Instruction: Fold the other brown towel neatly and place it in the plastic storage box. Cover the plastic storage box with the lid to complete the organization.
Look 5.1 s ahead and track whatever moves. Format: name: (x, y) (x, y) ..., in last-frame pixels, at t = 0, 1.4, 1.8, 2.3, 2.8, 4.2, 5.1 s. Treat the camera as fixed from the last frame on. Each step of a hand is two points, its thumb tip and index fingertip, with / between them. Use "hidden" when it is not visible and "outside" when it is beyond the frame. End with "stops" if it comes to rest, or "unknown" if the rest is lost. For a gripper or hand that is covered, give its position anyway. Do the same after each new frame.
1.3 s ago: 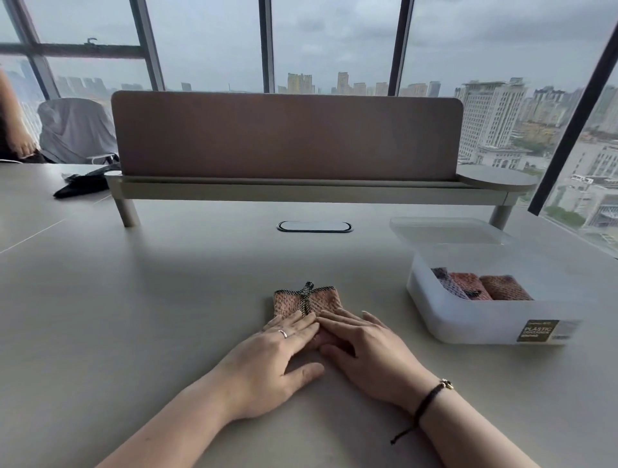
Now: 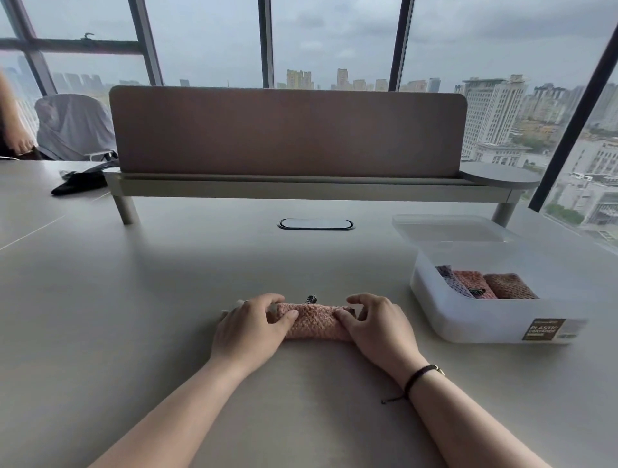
brown knitted towel: (313, 322) (486, 262) (490, 274) (478, 286) (479, 287) (370, 298) hidden
translucent plastic storage box: (497, 300) (497, 300) (497, 300) (497, 300) (497, 300) (378, 327) (359, 336)
translucent plastic box lid: (452, 230) (452, 230) (452, 230) (452, 230) (452, 230) (356, 244) (346, 290)
left hand: (296, 306)/(283, 293) (462, 222)/(453, 218) (483, 243)/(495, 247) (478, 270)/(476, 266) (472, 271)/(488, 268) (314, 260)/(324, 260) (268, 247)/(298, 244)
right hand: (336, 307)/(345, 298) (523, 281)/(529, 276) (521, 275)/(508, 274) (520, 294)/(512, 296) (515, 293)/(507, 296) (425, 290)/(420, 269) (453, 257)/(403, 260)

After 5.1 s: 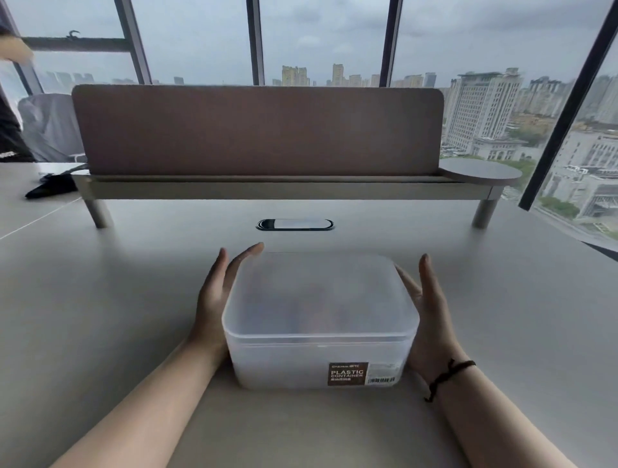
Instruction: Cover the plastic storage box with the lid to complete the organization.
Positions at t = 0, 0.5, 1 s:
left hand: (228, 252)/(263, 248) (251, 274)/(271, 270) (247, 268)/(274, 284)
right hand: (420, 259)/(372, 263) (384, 283)/(364, 263) (395, 266)/(374, 267)

